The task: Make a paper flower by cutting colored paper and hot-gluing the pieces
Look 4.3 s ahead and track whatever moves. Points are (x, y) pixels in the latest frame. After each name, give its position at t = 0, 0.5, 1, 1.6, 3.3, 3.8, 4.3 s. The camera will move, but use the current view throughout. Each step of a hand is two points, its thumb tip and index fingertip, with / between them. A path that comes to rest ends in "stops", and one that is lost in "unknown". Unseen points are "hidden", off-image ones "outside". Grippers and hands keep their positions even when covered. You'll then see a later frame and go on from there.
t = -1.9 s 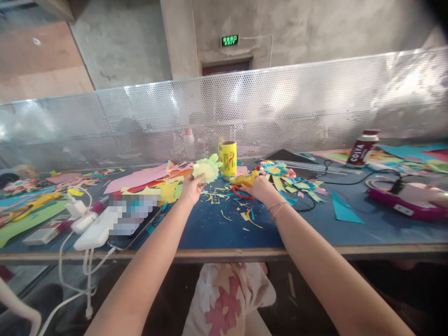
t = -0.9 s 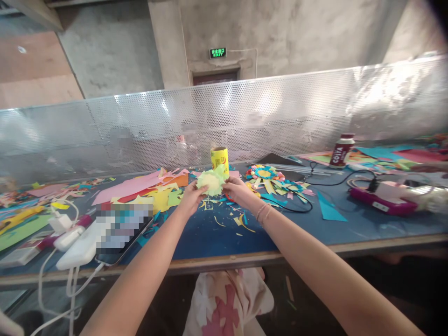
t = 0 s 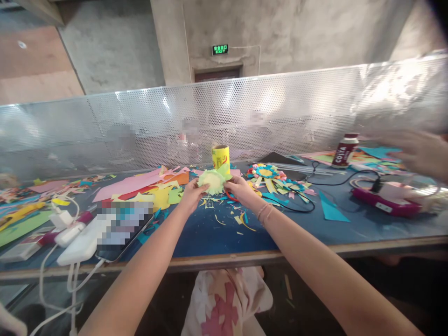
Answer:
light green and yellow paper flower: (213, 180) (216, 184) (217, 185) (217, 186) (212, 205) stops
red and yellow handled scissors: hidden (237, 197) (237, 197) (237, 197) (245, 187) (311, 160) (243, 209)
left hand: (211, 185)/(208, 178) (214, 188)/(210, 182) (214, 188)/(210, 183) (214, 188)/(211, 182) (214, 218)/(211, 212) (213, 219)/(207, 207) (211, 220)/(208, 215)
right hand: (222, 184)/(222, 184) (224, 182)/(227, 174) (227, 183)/(227, 180) (227, 186)/(227, 184) (252, 195)/(249, 196) (307, 175)/(304, 170) (242, 216)/(247, 200)

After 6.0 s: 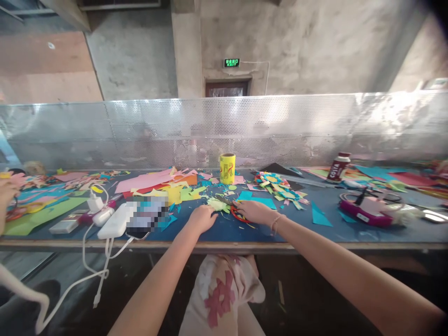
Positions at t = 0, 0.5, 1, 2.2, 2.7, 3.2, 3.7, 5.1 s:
light green and yellow paper flower: (217, 204) (218, 204) (219, 204) (218, 203) (223, 204) (220, 195) (217, 192) (216, 193)
red and yellow handled scissors: hidden hidden hidden (247, 228) (260, 196) stops
left hand: (217, 215)/(217, 212) (217, 215)/(217, 213) (217, 215)/(217, 213) (217, 215)/(218, 215) (218, 204)/(211, 200) (215, 190)/(209, 190) (214, 187)/(205, 187) (213, 187)/(206, 185)

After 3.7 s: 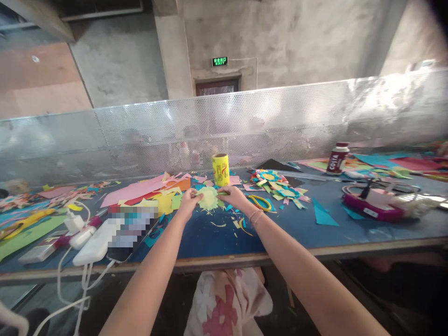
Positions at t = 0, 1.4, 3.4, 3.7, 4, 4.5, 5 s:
light green and yellow paper flower: (209, 198) (208, 199) (203, 191) (202, 191) (191, 187) (198, 186) (211, 194)
left hand: (205, 193)/(196, 193) (204, 193)/(196, 191) (200, 192)/(195, 189) (199, 192)/(194, 190) (189, 190)/(185, 190) (195, 189)/(190, 188) (210, 197)/(203, 193)
right hand: (217, 197)/(216, 194) (223, 194)/(219, 195) (249, 174)/(246, 180) unknown

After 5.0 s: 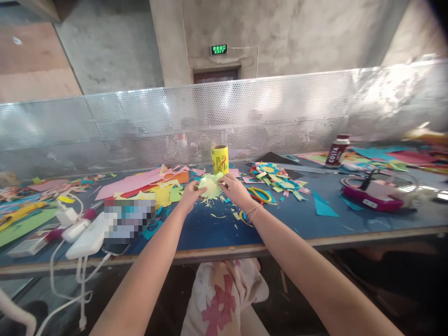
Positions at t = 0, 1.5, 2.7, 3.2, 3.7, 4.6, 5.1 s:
light green and yellow paper flower: (211, 186) (215, 187) (212, 196) (213, 198) (213, 198) (216, 198) (217, 197)
left hand: (209, 189)/(202, 185) (210, 188)/(205, 184) (208, 188)/(195, 196) (209, 190)/(197, 198) (210, 189)/(199, 198) (211, 193)/(205, 198) (213, 196)/(210, 200)
right hand: (220, 184)/(218, 184) (220, 183)/(223, 175) (213, 190)/(207, 191) (213, 192)/(207, 193) (213, 192)/(210, 193) (215, 191)/(213, 195) (221, 196)/(217, 199)

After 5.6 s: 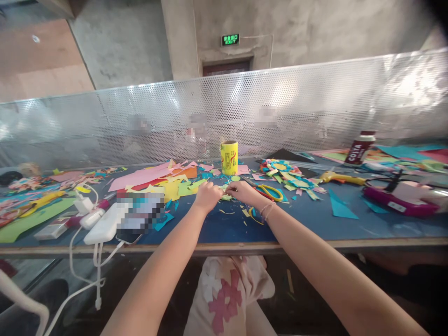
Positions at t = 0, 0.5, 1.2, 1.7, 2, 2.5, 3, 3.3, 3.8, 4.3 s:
left hand: (222, 193)/(218, 195) (225, 193)/(216, 194) (217, 189)/(216, 191) (218, 190)/(216, 194) (213, 193)/(216, 192) (212, 186)/(218, 171) (236, 196)/(235, 194) (241, 207)/(238, 209) (245, 214)/(244, 210) (246, 214)/(243, 210)
right hand: (229, 192)/(226, 195) (229, 193)/(226, 197) (238, 180)/(239, 186) (233, 181)/(236, 189) (234, 184)/(233, 187) (235, 185)/(230, 183) (232, 175)/(222, 171) (230, 182)/(220, 187) (229, 188)/(224, 194) (228, 189)/(227, 197)

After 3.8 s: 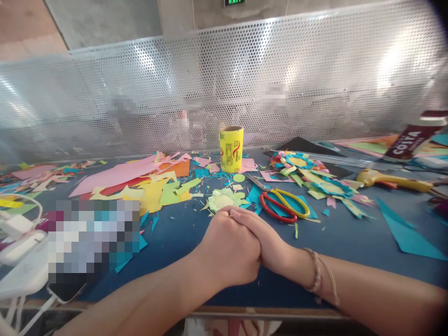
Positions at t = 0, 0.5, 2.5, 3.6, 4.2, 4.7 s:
light green and yellow paper flower: (225, 201) (225, 201) (223, 202) (220, 188) (219, 185) (218, 183)
left hand: (254, 248)/(251, 236) (255, 249)/(250, 238) (214, 191)/(214, 163) (215, 184)/(205, 181) (221, 196)/(214, 182) (219, 192)/(212, 183)
right hand: (229, 210)/(221, 218) (227, 212)/(224, 224) (223, 208)/(226, 185) (229, 182)/(233, 180) (229, 181)/(231, 174) (226, 182)/(232, 172)

